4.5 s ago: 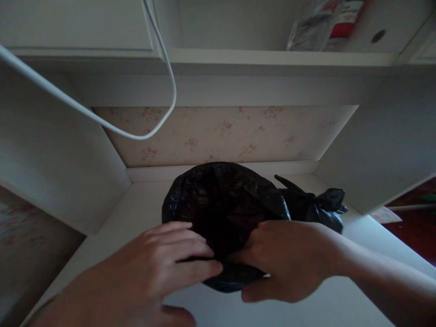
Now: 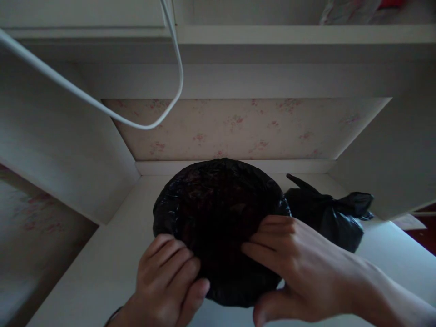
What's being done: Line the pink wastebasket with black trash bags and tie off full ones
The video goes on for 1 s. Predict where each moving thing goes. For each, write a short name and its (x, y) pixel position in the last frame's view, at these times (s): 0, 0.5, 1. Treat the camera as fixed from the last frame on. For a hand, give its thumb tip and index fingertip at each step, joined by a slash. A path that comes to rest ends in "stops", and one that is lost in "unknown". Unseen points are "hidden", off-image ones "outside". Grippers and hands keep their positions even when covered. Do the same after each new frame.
left hand: (202, 276)/(203, 274) (167, 253)/(184, 243) (179, 246)/(181, 267)
right hand: outside/(255, 267) (250, 291)/(257, 261) (271, 274)/(252, 240)

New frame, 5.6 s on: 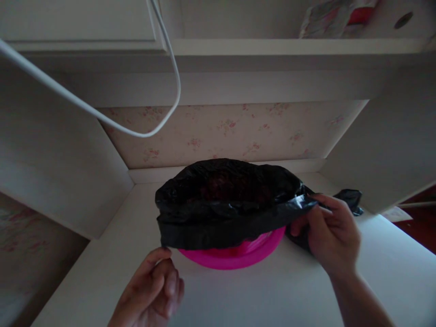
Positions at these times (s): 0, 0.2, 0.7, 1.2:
empty black trash bag: (230, 204) (228, 210) (216, 204) (217, 191)
right hand: (307, 205)/(307, 199) (308, 189)/(308, 184) (255, 169)/(248, 150) (259, 166)/(244, 149)

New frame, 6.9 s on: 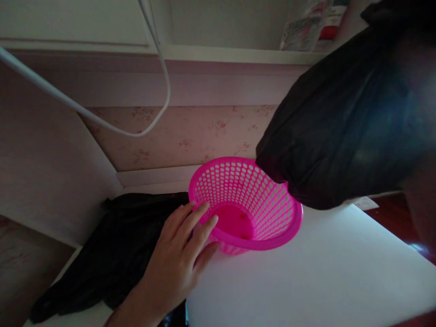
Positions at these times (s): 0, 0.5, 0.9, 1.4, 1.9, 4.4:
pink plastic wastebasket: (244, 205) (247, 244) (267, 242) stops
black trash bag with rubbish: hidden (263, 178) (235, 225) (237, 233) (238, 231) (267, 245)
left hand: (210, 240)/(216, 221) (221, 256)/(227, 258) (200, 205)/(210, 210) (231, 214)/(231, 206) (225, 211)/(228, 220) unknown

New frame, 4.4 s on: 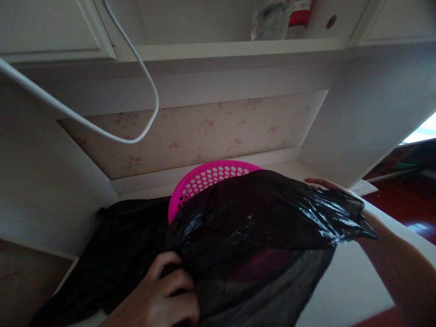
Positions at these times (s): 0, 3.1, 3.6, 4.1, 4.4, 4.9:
pink plastic wastebasket: (218, 186) (218, 186) (229, 230) (223, 226) (224, 230) (217, 231)
black trash bag with rubbish: (259, 241) hidden (228, 230) (221, 221) (223, 235) (216, 234)

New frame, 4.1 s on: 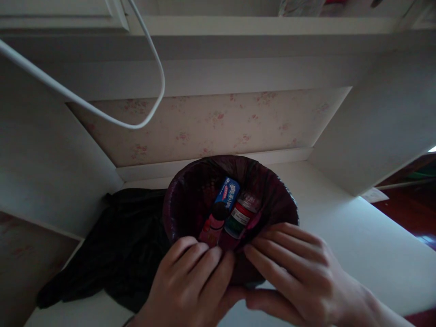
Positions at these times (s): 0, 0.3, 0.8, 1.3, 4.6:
pink plastic wastebasket: (230, 223) (231, 227) (224, 228) (218, 226) (228, 219)
black trash bag with rubbish: (230, 218) (231, 232) (223, 231) (218, 228) (229, 217)
left hand: (243, 291)/(235, 261) (202, 299)/(193, 263) (176, 243)/(183, 248) (197, 179)/(194, 181) (177, 242)/(181, 229)
right hand: (247, 307)/(246, 265) (277, 311)/(257, 248) (280, 216)/(273, 221) (248, 171)/(244, 165) (272, 220)/(256, 217)

